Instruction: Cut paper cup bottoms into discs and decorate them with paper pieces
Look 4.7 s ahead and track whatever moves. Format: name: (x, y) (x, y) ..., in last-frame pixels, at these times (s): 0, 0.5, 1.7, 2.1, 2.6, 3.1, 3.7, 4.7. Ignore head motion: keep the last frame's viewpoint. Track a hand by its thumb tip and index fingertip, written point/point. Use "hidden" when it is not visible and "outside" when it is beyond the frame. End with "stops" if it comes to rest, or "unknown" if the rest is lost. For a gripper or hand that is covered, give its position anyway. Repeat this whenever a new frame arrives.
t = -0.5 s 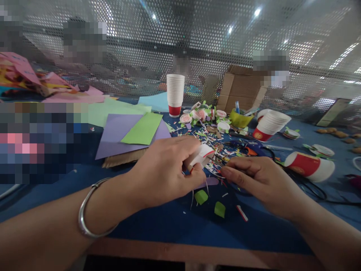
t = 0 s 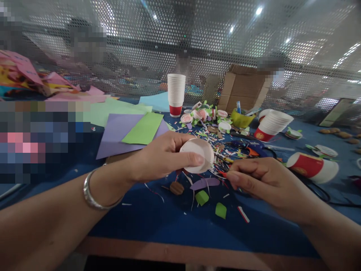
white paper cup bottom: (198, 155) (207, 158) (214, 186) (200, 156) (206, 161) (209, 165) (215, 164) (220, 169)
red-handled scissors: (225, 172) (231, 165) (244, 172) (227, 164) (226, 162) (228, 162) (233, 161) (239, 164)
left hand: (206, 160)/(204, 164) (212, 160)/(210, 163) (238, 204)/(222, 187) (220, 156)/(205, 151) (220, 159)/(210, 155) (217, 145)/(213, 153) (219, 152)/(217, 156) (222, 157)/(219, 167)
right hand: (227, 172)/(245, 192) (220, 164)/(227, 169) (226, 186)/(237, 189) (222, 164)/(227, 172) (221, 165)/(230, 174) (221, 165)/(233, 177) (227, 165)/(238, 177) (233, 170)/(249, 186)

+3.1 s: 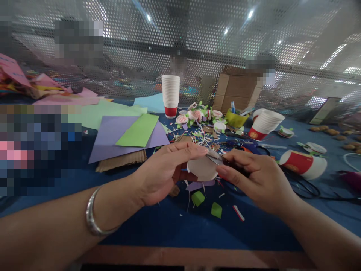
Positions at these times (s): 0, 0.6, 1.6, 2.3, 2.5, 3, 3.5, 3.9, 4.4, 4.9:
white paper cup bottom: (202, 166) (208, 165) (213, 170) (212, 169) (211, 168) (209, 173) (209, 175) (209, 176) (209, 175) (206, 165)
red-handled scissors: (222, 162) (227, 161) (232, 164) (231, 164) (229, 164) (229, 166) (229, 166) (229, 166) (229, 165) (231, 171)
left hand: (209, 146)/(207, 154) (212, 153)/(210, 157) (215, 158)/(212, 167) (216, 159)/(214, 166) (216, 159)/(213, 164) (216, 161)/(215, 168) (216, 157)/(215, 171) (215, 155)/(215, 170) (216, 155)/(216, 170) (208, 150)/(212, 157)
right hand: (215, 166)/(227, 177) (221, 165)/(232, 177) (226, 170)/(242, 185) (227, 169)/(242, 185) (225, 168)/(241, 183) (226, 173)/(243, 190) (226, 174)/(244, 189) (226, 172)/(242, 187) (226, 170)/(242, 187) (230, 152)/(233, 167)

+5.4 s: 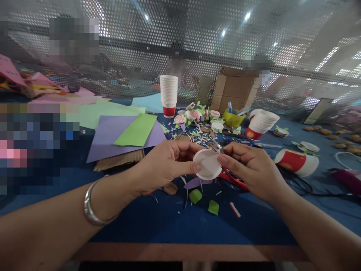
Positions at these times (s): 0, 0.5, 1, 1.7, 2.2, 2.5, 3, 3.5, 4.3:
white paper cup bottom: (207, 164) (203, 157) (209, 159) (203, 151) (210, 160) (209, 161) (207, 158) (204, 156) (189, 144)
left hand: (209, 169)/(211, 156) (204, 157)/(206, 147) (207, 166)/(210, 146) (200, 158)/(210, 143) (214, 173)/(208, 145) (216, 184)/(210, 146) (217, 180)/(209, 146) (211, 175)/(207, 144) (196, 160)/(189, 138)
right hand: (215, 156)/(222, 165) (222, 147)/(220, 158) (218, 149)/(218, 160) (222, 147)/(221, 157) (216, 153)/(216, 156) (214, 154)/(216, 159) (218, 149)/(218, 157) (222, 147)/(219, 156) (214, 156)/(220, 164)

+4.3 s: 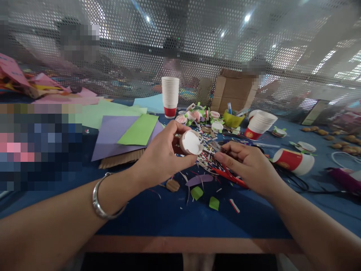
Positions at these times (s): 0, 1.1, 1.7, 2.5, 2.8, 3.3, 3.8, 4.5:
white paper cup bottom: (191, 143) (202, 159) (193, 147) (194, 149) (194, 149) (193, 151) stops
white paper cup bottom: hidden (212, 159) (204, 183) stops
red-handled scissors: (224, 165) (226, 157) (216, 163) stops
left hand: (198, 158)/(191, 137) (215, 179)/(204, 151) (201, 162)/(194, 140) (193, 161)/(197, 142) (193, 161)/(197, 143) (194, 162)/(196, 144) (190, 161)/(197, 144) (185, 159)/(198, 146)
right hand: (214, 154)/(220, 161) (214, 158)/(219, 155) (211, 174)/(213, 173) (207, 170)/(213, 178) (208, 169)/(215, 181) (207, 169)/(212, 181) (209, 170)/(217, 183) (210, 167)/(221, 182)

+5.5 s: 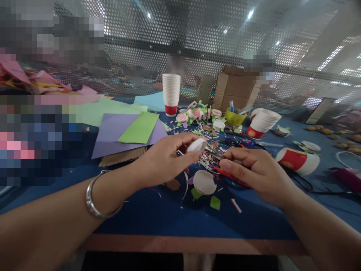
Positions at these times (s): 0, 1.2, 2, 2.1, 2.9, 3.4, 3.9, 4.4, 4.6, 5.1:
white paper cup bottom: (197, 146) (204, 176) (204, 162) (204, 162) (205, 167) (205, 163) (206, 160) (203, 153) (204, 155) (207, 163)
red-handled scissors: (221, 161) (226, 154) (221, 160) (221, 161) (225, 165) (229, 168) (228, 166) (225, 159) stops
left hand: (203, 155)/(204, 150) (222, 180)/(210, 183) (210, 167)/(211, 168) (210, 168)/(211, 169) (214, 171)/(212, 174) (217, 170)/(212, 168) (219, 170)/(207, 159) (219, 163)/(199, 154) (215, 164)/(200, 155) (223, 172)/(203, 161)
right hand: (218, 161)/(231, 176) (216, 163)/(219, 170) (216, 166)/(222, 178) (216, 167)/(223, 179) (218, 170)/(233, 184) (231, 150)/(233, 167) (223, 150)/(221, 163) (219, 156)/(226, 169) (219, 158)/(225, 171) (218, 164)/(234, 179)

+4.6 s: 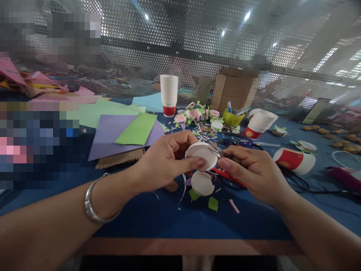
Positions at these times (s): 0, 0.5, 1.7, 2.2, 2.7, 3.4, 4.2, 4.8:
white paper cup bottom: (201, 157) (205, 165) (204, 165) (207, 166) (203, 168) (195, 153) (192, 153) (189, 155)
red-handled scissors: (222, 160) (223, 160) (223, 164) (225, 161) (225, 167) (222, 159) (217, 158) (215, 161)
left hand: (212, 165)/(197, 157) (220, 173)/(200, 162) (210, 172)/(211, 172) (211, 176)/(211, 173) (208, 165)/(209, 168) (200, 156)/(201, 155) (193, 157)/(191, 162) (193, 158)/(189, 164)
right hand: (216, 159)/(223, 171) (215, 165)/(231, 179) (214, 155)/(218, 167) (212, 161)/(212, 166) (214, 157)/(216, 166) (215, 160)/(222, 168) (212, 163)/(221, 177) (211, 166)/(228, 182)

